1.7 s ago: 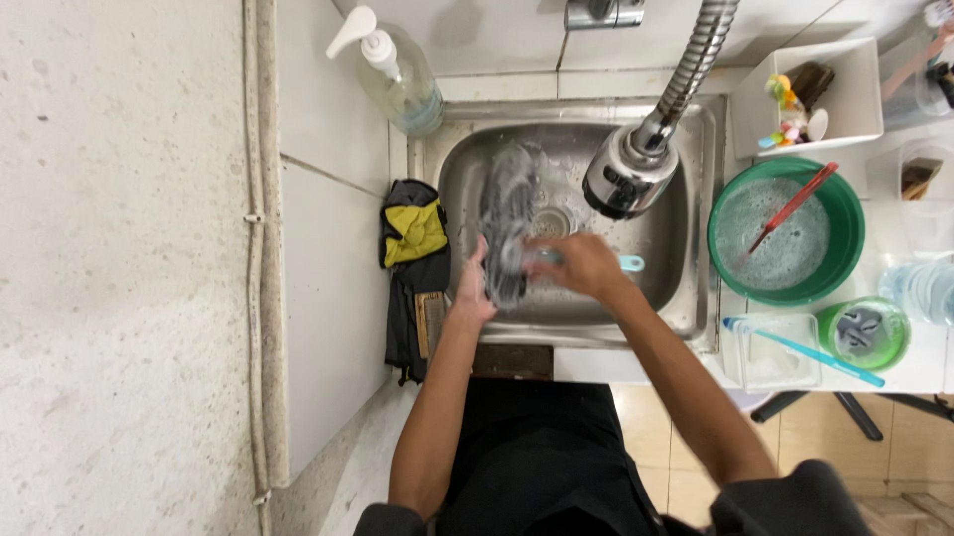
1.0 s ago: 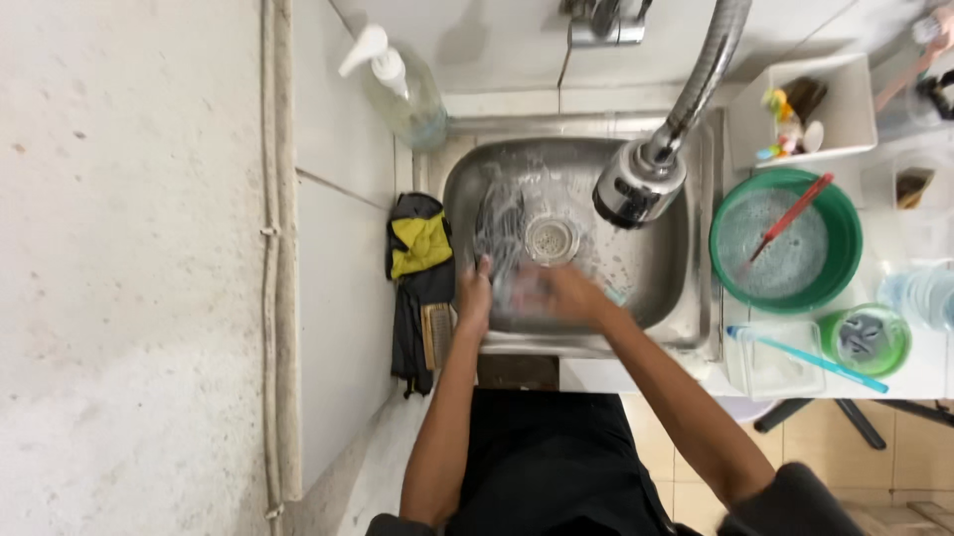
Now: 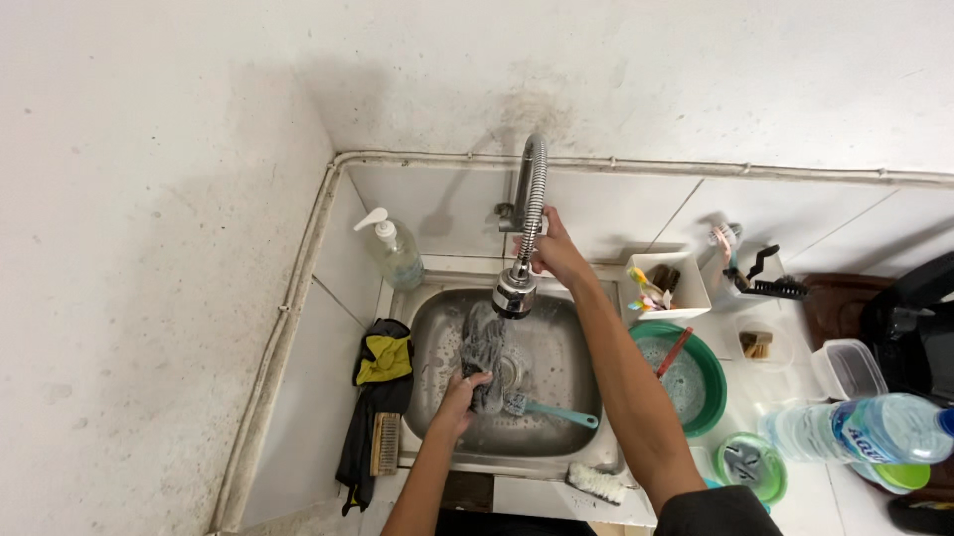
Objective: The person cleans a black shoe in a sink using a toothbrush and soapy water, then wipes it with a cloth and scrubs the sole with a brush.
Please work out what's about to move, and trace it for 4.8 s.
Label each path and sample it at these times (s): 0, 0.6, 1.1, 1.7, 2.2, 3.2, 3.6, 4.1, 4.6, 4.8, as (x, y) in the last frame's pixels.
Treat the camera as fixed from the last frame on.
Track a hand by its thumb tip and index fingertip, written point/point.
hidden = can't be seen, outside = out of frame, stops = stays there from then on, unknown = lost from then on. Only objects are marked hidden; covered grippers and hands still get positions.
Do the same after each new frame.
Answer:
black shoe insole: (481, 354) (476, 382) (481, 378) (478, 363) (471, 383) (478, 357) (507, 359) (472, 385) (472, 381) (472, 371)
left hand: (496, 371)/(466, 370) (473, 371)/(471, 383) (472, 382)/(475, 383) (469, 361)/(492, 375) (479, 389)/(459, 405) (451, 361)/(475, 384) (464, 375)/(470, 375) (483, 387)/(463, 395) (482, 403)/(458, 394) (477, 412)/(457, 388)
right hand: (526, 247)/(533, 211) (477, 343)/(464, 353) (469, 392)/(462, 366) (496, 350)/(487, 335) (474, 336)/(470, 361) (481, 361)/(484, 363) (527, 337)/(525, 333) (478, 353)/(475, 364) (476, 365)/(486, 379) (505, 417)/(507, 382)

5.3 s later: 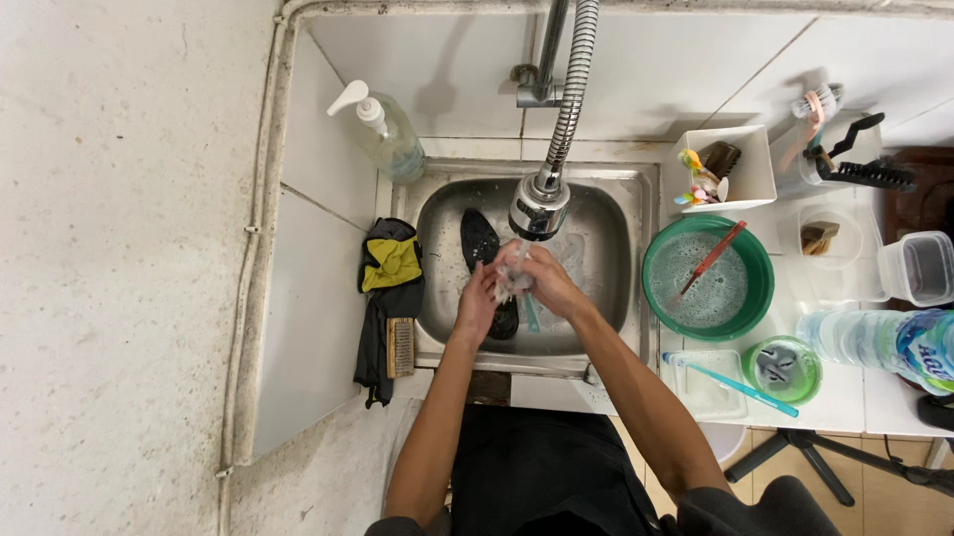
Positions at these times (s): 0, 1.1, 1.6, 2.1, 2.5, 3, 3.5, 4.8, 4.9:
teal-handled scrub brush: (523, 295) (503, 302) (513, 301) (528, 303) (536, 308) (537, 294) (528, 281) (520, 291) (537, 251)
left hand: (486, 260)/(500, 261) (514, 256)/(522, 253) (500, 238)/(514, 241) (483, 245)/(505, 261) (500, 245)/(500, 249) (505, 304)/(473, 290) (497, 320)/(470, 286) stops
right hand: (502, 251)/(498, 262) (500, 257)/(527, 277) (490, 241)/(490, 275) (505, 263)/(495, 270) (500, 265)/(507, 264) (503, 288)/(503, 275) (494, 279)/(507, 284) (496, 279)/(506, 288) (505, 248)/(510, 249)

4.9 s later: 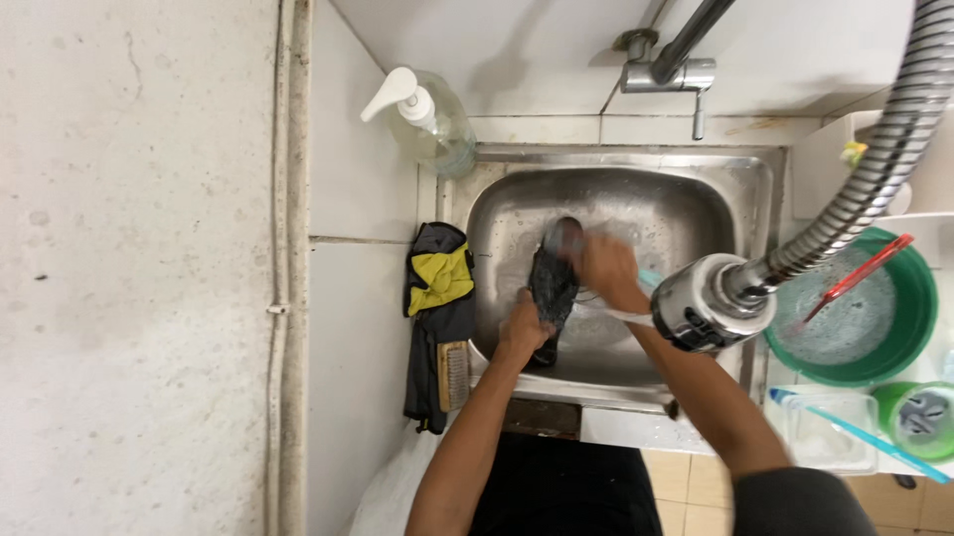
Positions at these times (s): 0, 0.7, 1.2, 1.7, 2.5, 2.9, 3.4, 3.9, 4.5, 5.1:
black shoe insole: (553, 286) (555, 286) (552, 286) (558, 282) (587, 296) (606, 314) (622, 335) (623, 326) (615, 335) (604, 313)
teal-handled scrub brush: (608, 259) (604, 270) (598, 276) (603, 307) (595, 359) (628, 341) (622, 378) (639, 330) (632, 335) (624, 364)
left hand: (556, 324)/(522, 287) (550, 323)/(523, 286) (546, 316)/(521, 282) (554, 317)/(532, 282) (567, 280)/(546, 268) (569, 298)/(584, 304) (567, 277)/(610, 311) (573, 294)/(610, 301) (570, 289)/(604, 293) (565, 285)/(597, 308)
right hand: (568, 253)/(573, 252) (569, 253)/(578, 251) (569, 271)/(571, 249) (566, 302)/(568, 286) (567, 328)/(568, 315) (594, 293)/(604, 277) (578, 352)/(589, 326) (597, 307)/(603, 289) (585, 312)/(593, 299) (584, 331)/(590, 317)

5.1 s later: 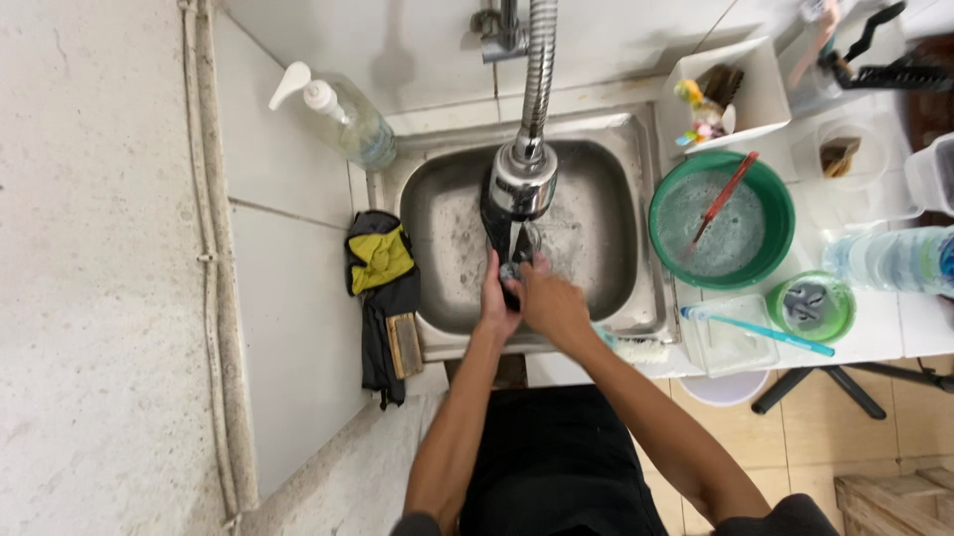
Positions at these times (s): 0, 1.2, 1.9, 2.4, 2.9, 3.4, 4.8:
black shoe insole: (502, 238) (505, 236) (490, 239) (519, 313) (500, 300) (492, 274) (510, 280)
teal-handled scrub brush: (558, 305) (561, 290) (550, 301) (552, 271) (571, 266) hidden (580, 293)
left hand: (494, 244)/(527, 261) (493, 240)/(523, 260) (488, 250)/(517, 252) (476, 252)/(496, 239) (494, 268)/(501, 260) (474, 258)/(467, 236) (510, 246)/(491, 216)
right hand: (516, 282)/(523, 271) (516, 273)/(523, 259) (505, 283)/(510, 264) (512, 260)/(517, 238) (542, 252)/(550, 233) (479, 249)/(468, 238) (494, 244)/(484, 257)

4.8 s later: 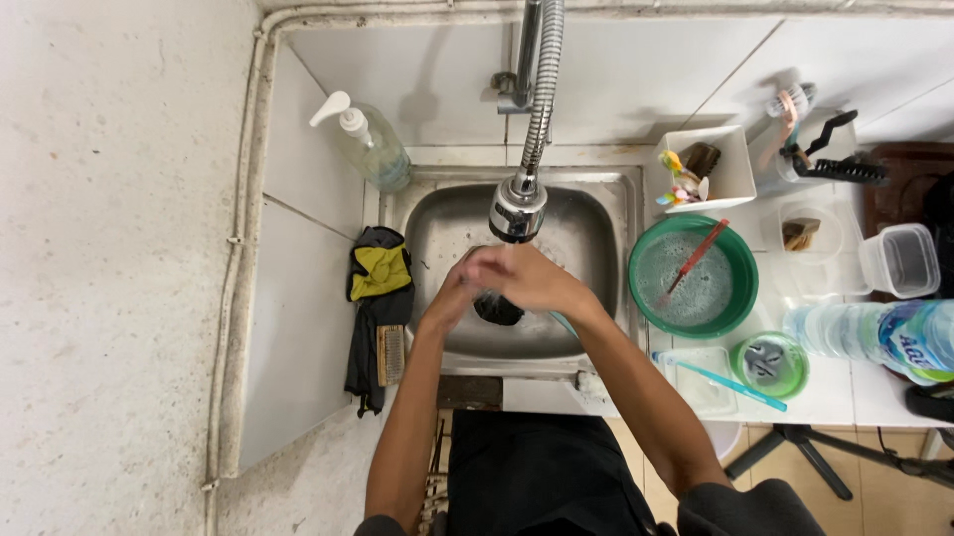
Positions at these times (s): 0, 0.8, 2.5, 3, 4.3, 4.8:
black shoe insole: (496, 301) (418, 197) (469, 232) (600, 275) outside outside
teal-handled scrub brush: (558, 316) (558, 316) (558, 311) hidden (642, 379) hidden
left hand: (499, 268)/(486, 241) (428, 176)/(414, 151) (482, 202)/(476, 181) (627, 291)/(606, 254) outside outside
right hand: (486, 259)/(475, 271) (497, 233)/(493, 242) (543, 306)/(531, 281) (582, 326)/(565, 310) outside outside

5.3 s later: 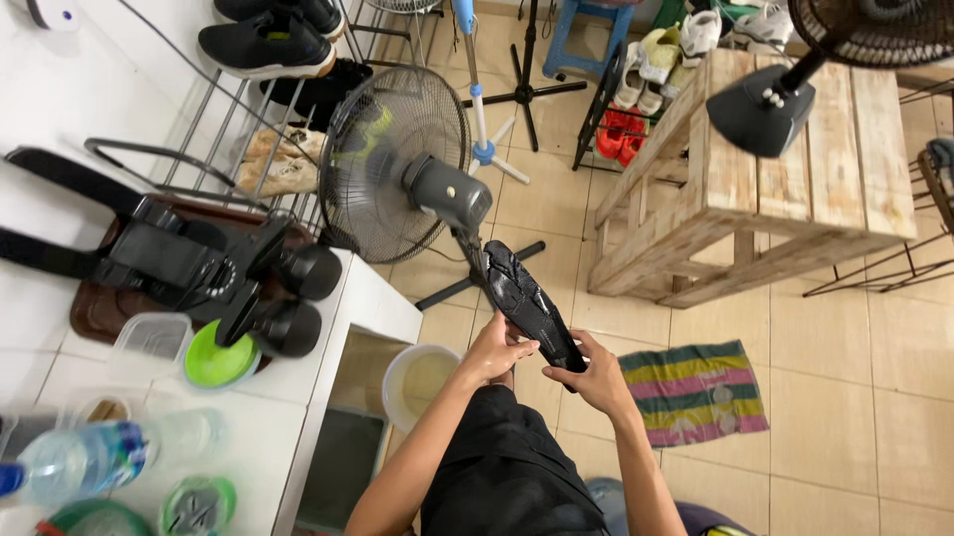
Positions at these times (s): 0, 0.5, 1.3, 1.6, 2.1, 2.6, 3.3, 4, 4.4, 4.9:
black shoe insole: (532, 307) (573, 140) (494, 71) (457, 39) (395, 34) (308, 58) (230, 149) (241, 150) stops
left hand: (534, 346)/(514, 310) (578, 202)/(561, 198) (524, 97)/(512, 116) (493, 51)/(482, 81) (433, 25)/(438, 57) (353, 75)/(358, 91) (299, 182)/(302, 193) outside/(363, 9) (422, 41)/(403, 53) (512, 265)/(504, 258)
right hand: (544, 374)/(560, 333) (562, 215)/(583, 211) (516, 99)/(531, 105) (490, 68)/(497, 73) (451, 57)/(435, 57) (364, 70)/(348, 77) (282, 158)/(260, 148) (390, 34)/(385, 33) (443, 83)/(436, 80) (539, 253)/(540, 259)

